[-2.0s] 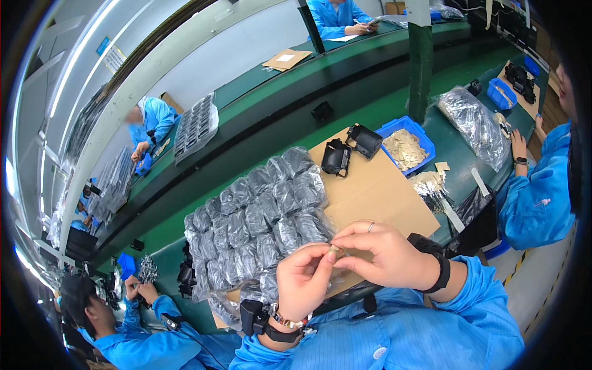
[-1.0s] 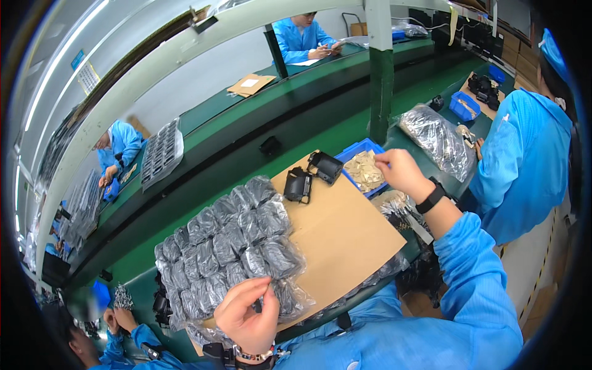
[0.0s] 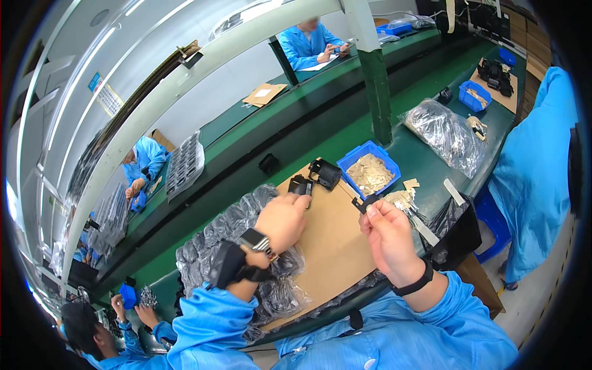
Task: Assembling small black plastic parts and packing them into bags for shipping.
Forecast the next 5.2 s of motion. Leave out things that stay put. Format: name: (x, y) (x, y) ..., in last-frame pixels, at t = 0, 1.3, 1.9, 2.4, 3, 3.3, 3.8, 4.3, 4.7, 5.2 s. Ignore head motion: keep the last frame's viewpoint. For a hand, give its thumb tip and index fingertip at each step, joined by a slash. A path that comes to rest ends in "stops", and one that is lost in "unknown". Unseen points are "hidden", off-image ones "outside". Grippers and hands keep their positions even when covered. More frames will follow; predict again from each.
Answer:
small adhesive antenna strip: (366, 202) (309, 277) (302, 275) hidden hidden hidden hidden hidden hidden hidden
black plastic housing with white lead: (301, 188) (290, 265) (287, 264) (287, 265) (286, 268) (291, 268) (292, 269) (292, 268) (293, 267) (298, 273)
left hand: (302, 215)/(305, 199) (272, 287)/(267, 259) (290, 290)/(265, 259) (290, 289)/(266, 260) unknown
right hand: (367, 209)/(366, 216) (306, 285)/(302, 283) (302, 282)/(300, 281) (300, 283)/(298, 284) (302, 278)/(308, 274) (306, 277)/(310, 277) (307, 274)/(312, 275) (308, 275)/(312, 275) (311, 268)/(315, 264) (307, 272)/(311, 262)

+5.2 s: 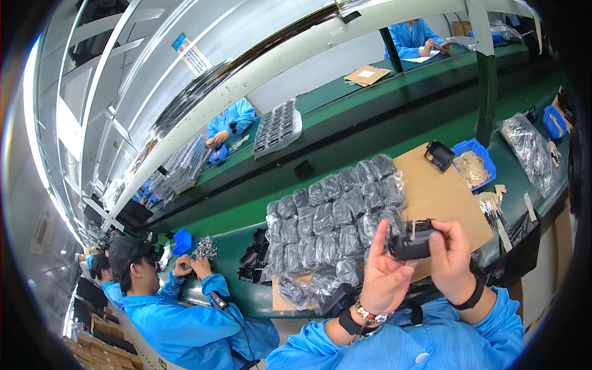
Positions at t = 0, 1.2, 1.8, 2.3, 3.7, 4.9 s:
black plastic housing with white lead: (413, 240) (401, 252) (416, 243) (404, 244) (252, 257) hidden
black plastic part: hidden hidden hidden hidden (268, 213) (285, 205)
left hand: (409, 267)/(391, 221) (410, 269)/(401, 255) (392, 249)/(389, 246) (384, 260)/(377, 233) (257, 258)/(249, 250) (288, 211)/(283, 196)
right hand: (425, 238)/(427, 231) (446, 261)/(451, 256) (452, 224)/(452, 197) (404, 257)/(408, 224) (351, 275)/(337, 236) (393, 162)/(392, 155)

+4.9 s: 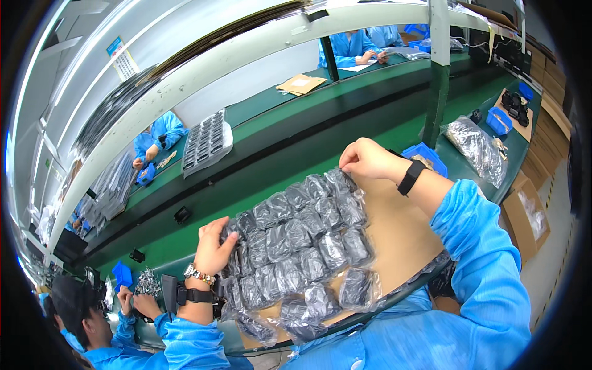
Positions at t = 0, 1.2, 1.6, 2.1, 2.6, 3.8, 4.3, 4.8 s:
black plastic part: (339, 181) (400, 188) (398, 195) (396, 205) (396, 205) (396, 205) hidden hidden
black plastic part: (318, 187) (318, 187) (316, 188) (359, 165) (418, 217) (394, 190) hidden hidden
black plastic part: (229, 231) (225, 232) (229, 233) (230, 231) (222, 235) (344, 201) (367, 199) (361, 197)
bunch of clear plastic bags: hidden (397, 173) (388, 175) (375, 177) (417, 187) (428, 208) (420, 227) (420, 222)
left hand: (233, 237)/(224, 220) (230, 228)/(222, 225) (234, 227)/(225, 222) (223, 223)/(217, 228) (210, 225)/(202, 231) (318, 183)/(306, 194) (341, 188)/(327, 186) (333, 175)/(334, 174)
right hand: (344, 173)/(342, 165) (395, 141)/(400, 146) (313, 184)/(329, 183) (364, 147)/(382, 151) (414, 134)/(422, 148) (388, 172)/(400, 174) (363, 189)/(361, 174) (366, 170)/(371, 174)

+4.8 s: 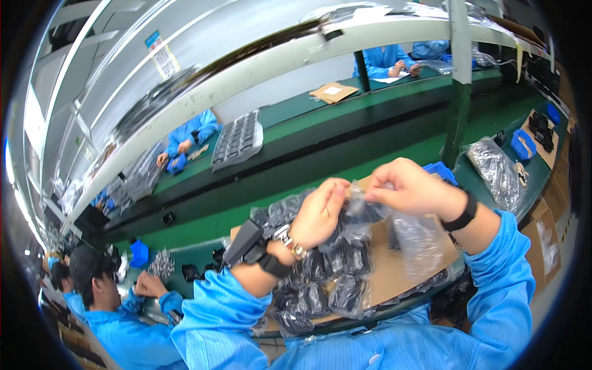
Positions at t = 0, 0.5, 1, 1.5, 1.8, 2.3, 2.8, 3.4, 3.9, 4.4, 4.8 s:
black plastic part: (361, 209) (332, 218) (379, 228) (377, 209) (381, 206) hidden hidden hidden hidden hidden hidden
black plastic part: (260, 216) (260, 216) (260, 216) (262, 217) (257, 208) (355, 196) (373, 188) (377, 211) hidden hidden hidden
black plastic part: (278, 213) (278, 213) (278, 213) (278, 213) (278, 213) hidden hidden hidden (283, 211) (274, 197) (341, 202)
bunch of clear plastic bags: (416, 240) (405, 243) (415, 231) (405, 218) (410, 219) (406, 222) (425, 213) (410, 225) (411, 199) (407, 206) (391, 212)
left hand: (340, 185)/(345, 184) (330, 186)/(335, 179) (271, 185)/(272, 179) (257, 215)/(250, 221) (253, 201)/(253, 205) (344, 188)/(344, 184) (361, 167)/(365, 163) (356, 189)/(357, 183) (278, 208)/(267, 213) (259, 178)/(273, 181) (331, 166)/(351, 174)
right hand: (371, 184)/(377, 189) (364, 212)/(361, 202) (392, 210)/(396, 204) (391, 193)/(399, 191) (393, 194)/(398, 192) (393, 194)/(387, 190) (414, 191)/(412, 187) (394, 187)/(396, 186) (421, 146)/(403, 129) (405, 164)/(396, 162) (365, 208)/(353, 201)

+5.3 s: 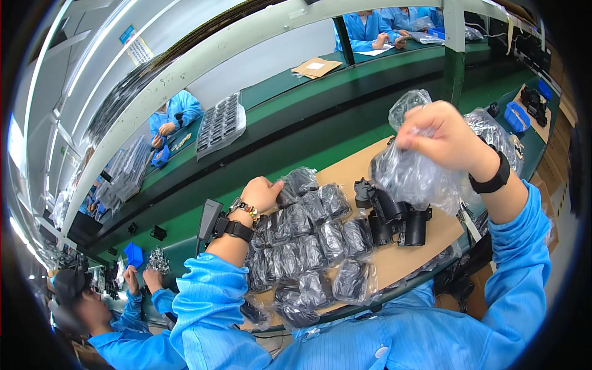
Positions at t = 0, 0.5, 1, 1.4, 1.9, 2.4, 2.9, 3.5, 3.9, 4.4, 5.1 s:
black plastic part: (287, 191) (293, 164) (360, 166) (372, 162) (373, 160) (356, 182) (355, 200) (355, 200) (355, 200) (355, 200) hidden
black plastic part: (303, 181) (303, 181) (303, 181) (303, 181) (303, 181) (303, 181) (303, 181) (303, 181) (303, 181) (299, 180) (373, 181)
bunch of clear plastic bags: (418, 176) (414, 189) (414, 178) (423, 173) (409, 161) (399, 153) (465, 126) (445, 210) (425, 196) (445, 178) (405, 218)
left hand: (283, 185)/(269, 195) (271, 149)/(293, 144) (329, 137)/(350, 145) (346, 148)/(361, 148) (337, 133)/(368, 136) (344, 133)/(371, 142) (369, 147)/(372, 152) (375, 158)/(372, 156) (344, 136)/(347, 134) (306, 191)/(297, 170) (372, 206)/(373, 138)
right hand: (406, 138)/(401, 140) (380, 155)/(392, 145) (373, 152)/(371, 148) (384, 147)/(384, 144) (373, 124)/(372, 125) (360, 96)/(359, 100) (459, 81)/(456, 81) (416, 193)/(408, 163) (394, 150)/(402, 155) (459, 109)/(459, 121) (388, 172)/(382, 170)

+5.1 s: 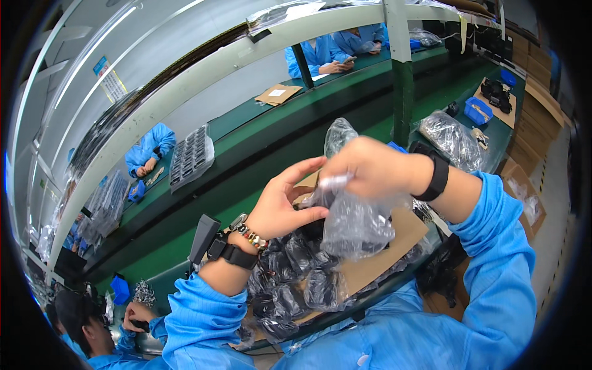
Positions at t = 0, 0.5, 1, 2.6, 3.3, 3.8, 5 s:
black plastic part: (322, 196) (341, 180) (345, 206) hidden hidden hidden hidden
bunch of clear plastic bags: (356, 225) (368, 181) (369, 148) (465, 272) hidden hidden hidden
black trash bag: hidden hidden hidden (467, 237) (454, 235) (454, 239) (456, 244)
empty open cardboard box: hidden hidden hidden (470, 299) (470, 299) (470, 299) (458, 303)
left hand: (326, 219)/(321, 158) (303, 170)/(306, 184) (303, 171)/(321, 172) (447, 283)/(450, 273) (397, 313)/(406, 300) (408, 315)/(414, 304) (397, 271)/(393, 278)
right hand: (333, 186)/(329, 185) (344, 139)/(341, 141) (342, 103)/(333, 106) (472, 274)/(478, 264) (390, 250)/(394, 248) (398, 246)/(398, 244) (441, 341)/(440, 343)

